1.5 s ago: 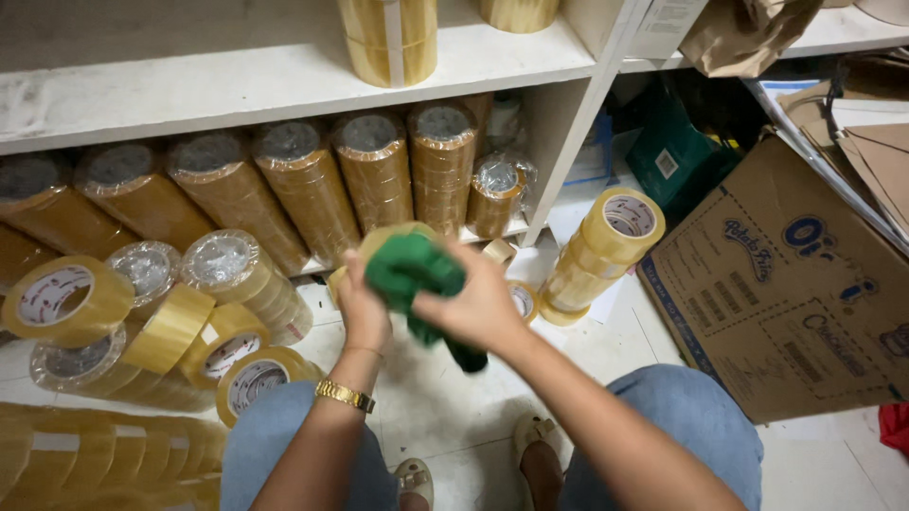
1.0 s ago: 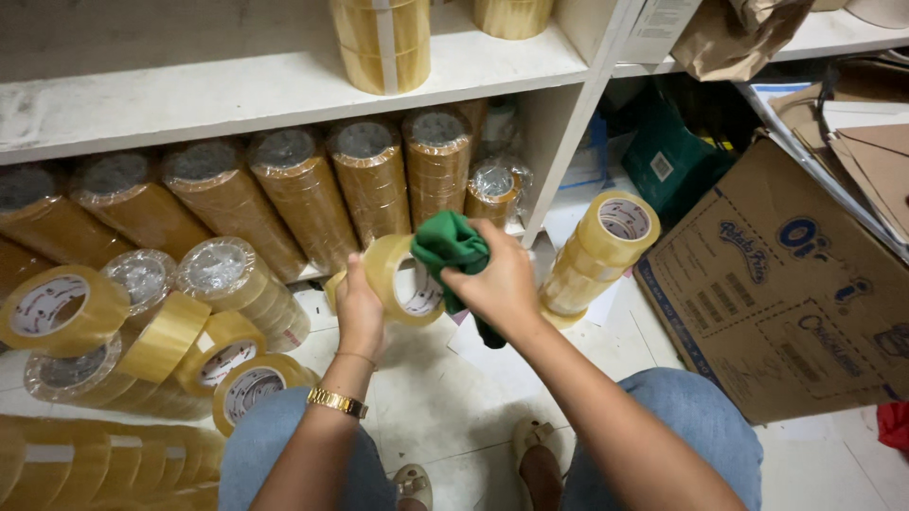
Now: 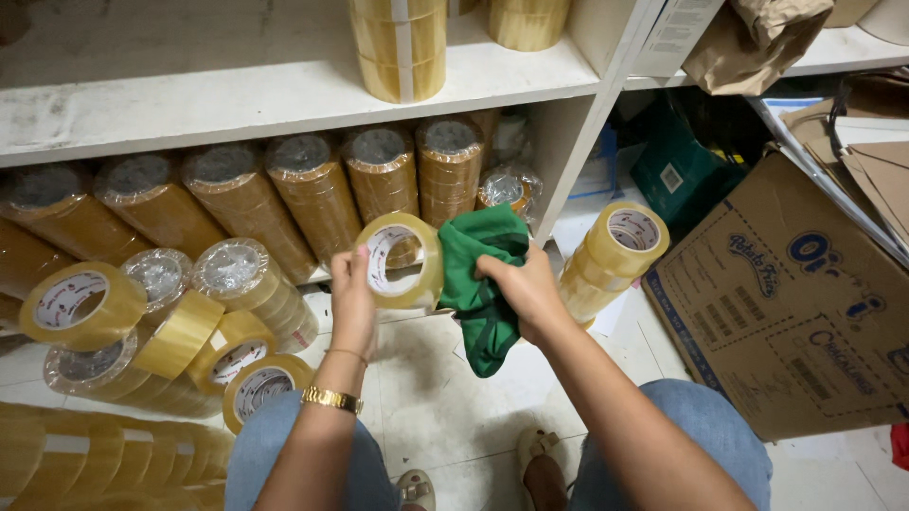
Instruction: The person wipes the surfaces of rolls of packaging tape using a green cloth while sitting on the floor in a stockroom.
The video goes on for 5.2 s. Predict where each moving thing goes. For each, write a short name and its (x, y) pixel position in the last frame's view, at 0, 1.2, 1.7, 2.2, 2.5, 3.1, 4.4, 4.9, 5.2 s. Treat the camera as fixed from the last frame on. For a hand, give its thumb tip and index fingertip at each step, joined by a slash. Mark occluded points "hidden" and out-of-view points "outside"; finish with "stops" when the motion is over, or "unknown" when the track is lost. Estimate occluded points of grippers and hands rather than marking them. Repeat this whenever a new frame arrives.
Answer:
green cloth: (480, 277) (451, 294) (486, 249) (482, 243) (464, 275) (459, 286) (493, 279) (446, 299) (419, 273)
roll of clear yellowish tape: (398, 261) (398, 268) (435, 292) (438, 291) (417, 289) (408, 285) (405, 291) (373, 271) (394, 279)
left hand: (363, 255)/(370, 268) (376, 256)/(401, 261) (400, 257)/(440, 273) (422, 282)/(426, 255) (436, 299)/(417, 245) (436, 311)/(413, 244) (354, 280)/(400, 255) (327, 273)/(369, 252) (393, 274)/(381, 248)
right hand: (468, 276)/(479, 259) (441, 306)/(448, 274) (474, 268)/(490, 233) (480, 276)/(489, 229) (468, 310)/(467, 258) (444, 327)/(458, 256) (463, 261)/(476, 243) (408, 305)/(431, 271) (431, 315)/(430, 265)

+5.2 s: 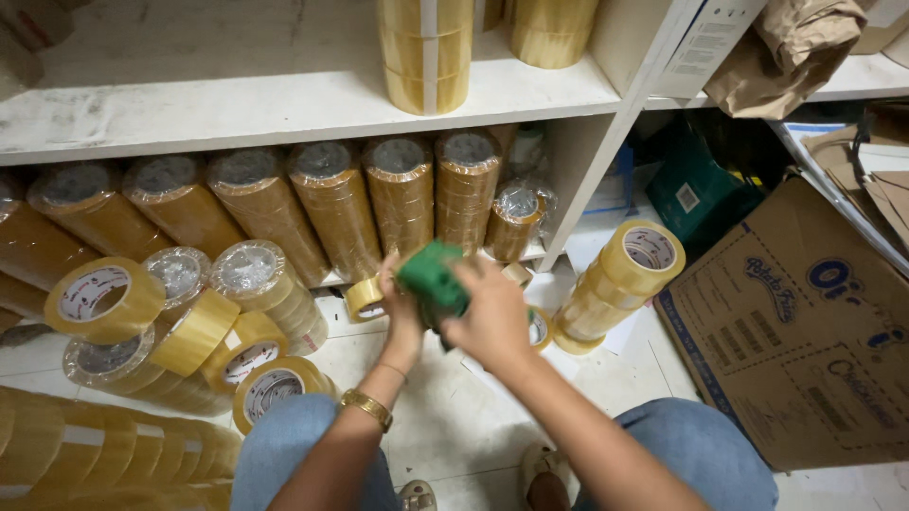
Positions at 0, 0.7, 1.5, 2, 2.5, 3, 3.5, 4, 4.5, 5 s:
green cloth: (433, 280) (471, 294) (469, 308) (473, 351) (452, 305) (470, 343) (454, 326) (462, 323) (453, 310) (491, 323)
roll of clear yellowish tape: (408, 284) (418, 291) (426, 296) (433, 299) (419, 294) (428, 295) (429, 294) (436, 266) stops
left hand: (407, 279)/(397, 254) (404, 263)/(425, 264) (420, 269)/(434, 260) (421, 294)/(439, 253) (405, 277)/(422, 247) (414, 294)/(435, 254) (416, 291)/(429, 250) (406, 260)/(381, 268) (439, 272)/(428, 271) (444, 293)/(417, 253)
right hand: (443, 322)/(445, 272) (446, 296)/(468, 274) (453, 328)/(444, 321) (441, 319)/(451, 305) (469, 345)/(432, 308) (436, 341)/(447, 303) (452, 352)/(439, 304) (442, 332)/(458, 280) (454, 336)/(452, 292) (473, 331)/(473, 273)

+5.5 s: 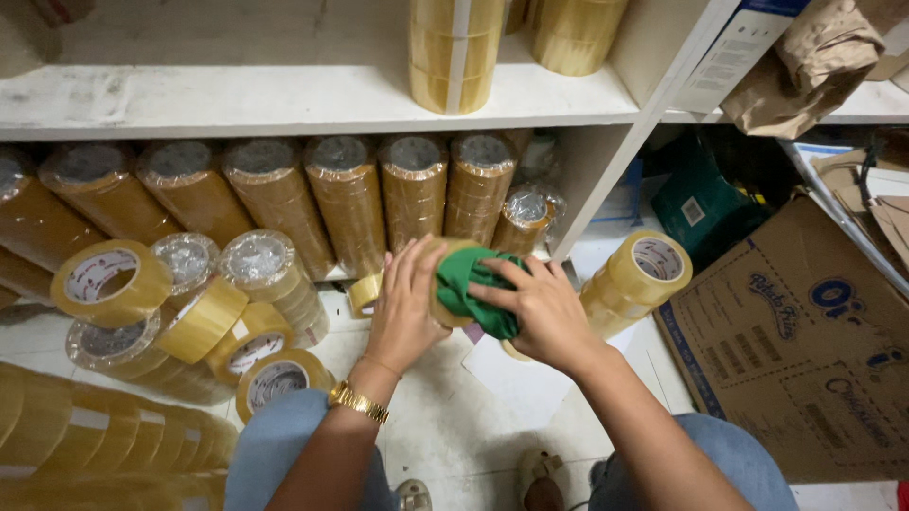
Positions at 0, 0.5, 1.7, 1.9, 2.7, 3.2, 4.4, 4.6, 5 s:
green cloth: (477, 288) (482, 315) (478, 340) (475, 354) (491, 290) (473, 282) (472, 348) (504, 306) (477, 308)
roll of clear yellowish tape: (449, 281) (461, 310) (447, 342) (460, 338) (417, 278) (417, 289) (421, 257) (402, 257) (408, 271)
left hand: (450, 337)/(445, 253) (452, 366)/(465, 278) (436, 399)/(456, 308) (441, 372)/(473, 306) (444, 294)/(405, 291) (448, 297)/(424, 295) (450, 293)/(388, 257) (435, 281)/(366, 260) (445, 298)/(375, 276)
right hand: (506, 335)/(470, 301) (513, 352)/(474, 328) (466, 365)/(454, 365) (475, 376)/(461, 341) (485, 334)/(498, 268) (482, 332)/(476, 285) (465, 339)/(470, 327) (498, 304)/(502, 291) (480, 348)/(481, 286)

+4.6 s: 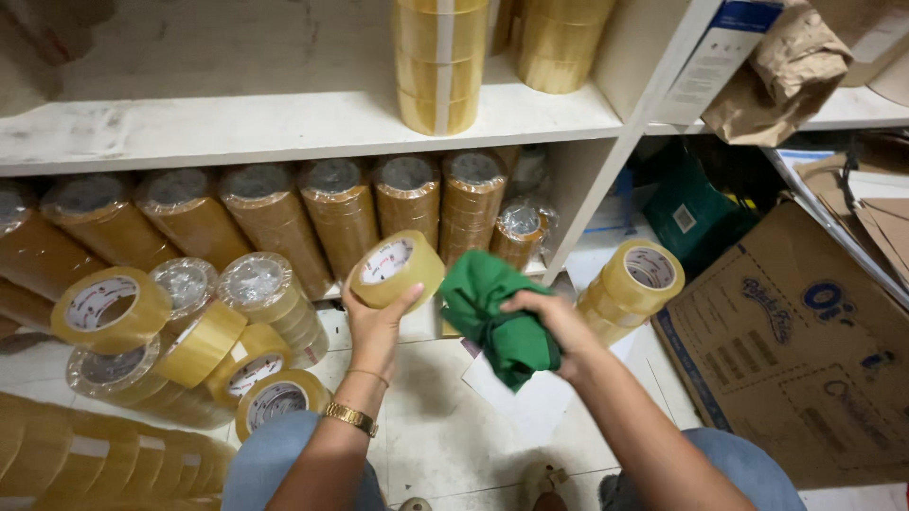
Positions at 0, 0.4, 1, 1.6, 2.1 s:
green cloth: (497, 315) (471, 318) (495, 308) (506, 298) (486, 319)
roll of clear yellowish tape: (396, 270) (403, 284) (463, 326) (461, 313) (432, 295)
left hand: (429, 293)/(361, 274) (440, 309)/(370, 290) (470, 385)/(449, 289) (478, 368)/(423, 267) (463, 349)/(387, 261)
right hand: (490, 313)/(495, 300) (475, 357)/(474, 295) (505, 352)/(485, 294) (512, 337)/(505, 281) (504, 350)/(481, 312)

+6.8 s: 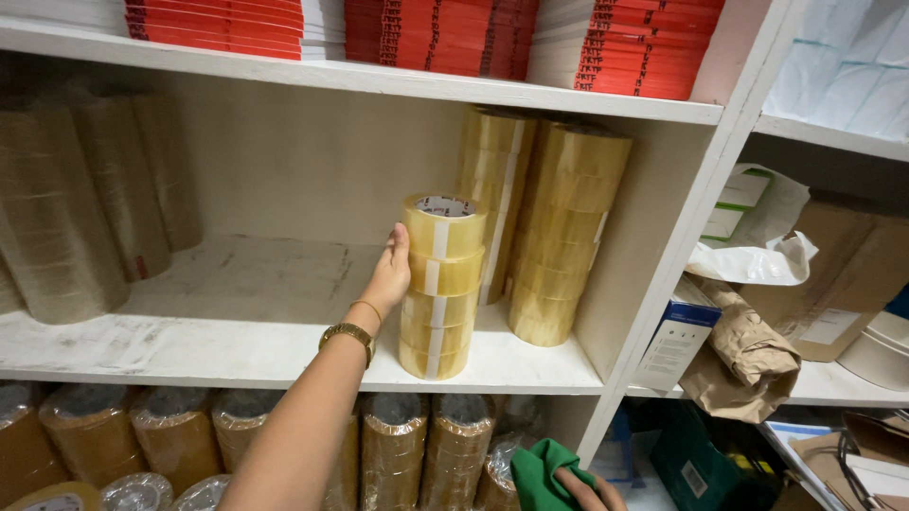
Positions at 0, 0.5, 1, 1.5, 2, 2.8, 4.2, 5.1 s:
green cloth: (544, 477) (546, 480) (549, 483) (548, 486) (547, 486) outside outside outside
roll of clear yellowish tape: (445, 224) (445, 226) (444, 227) (442, 229) (445, 227) hidden (437, 299) hidden
left hand: (400, 226)/(402, 231) (399, 225)/(403, 230) (418, 236)/(416, 227) (453, 286)/(423, 249) (465, 287)/(408, 247) outside outside outside
right hand: (553, 510)/(554, 477) (544, 510)/(553, 480) outside/(558, 483) outside/(556, 485) outside/(557, 487) outside/(736, 500) outside outside

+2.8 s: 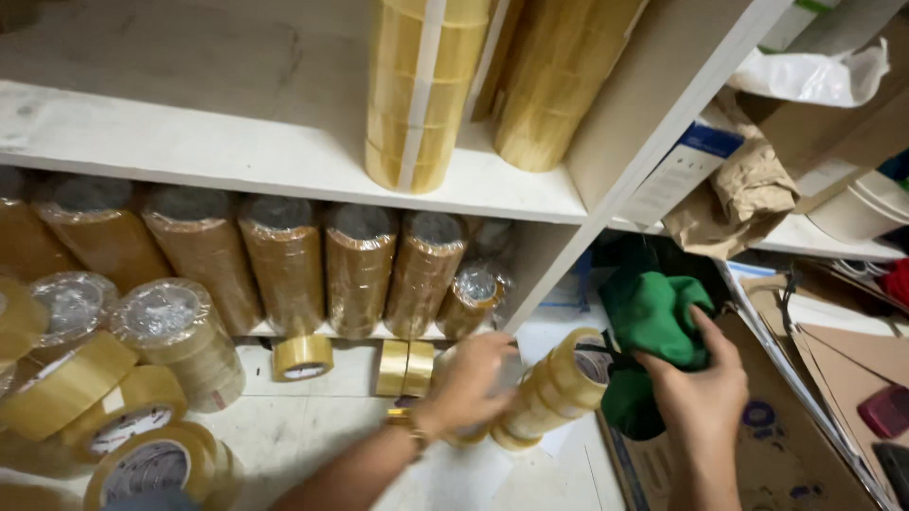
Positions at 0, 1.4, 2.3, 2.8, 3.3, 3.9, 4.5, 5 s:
green cloth: (653, 334) (363, 375) (394, 361) (342, 390) (380, 366) (400, 363) (363, 390) (371, 373)
roll of clear yellowish tape: (585, 363) (339, 379) (330, 361) (321, 346) (356, 392) (353, 367) (318, 345) (341, 375)
left hand: (518, 396)/(522, 357) (316, 369)/(323, 367) (281, 345)/(304, 345) (271, 347)/(300, 345) (331, 358)/(347, 367) (309, 346)/(332, 355) (268, 346)/(289, 339) (328, 355)/(346, 358)
right hand: (642, 361)/(690, 316) (382, 430)/(387, 341) (385, 405)/(407, 343) (347, 449)/(348, 390) (371, 417)/(383, 356) (397, 413)/(407, 355) (371, 438)/(363, 388) (379, 441)/(367, 386)

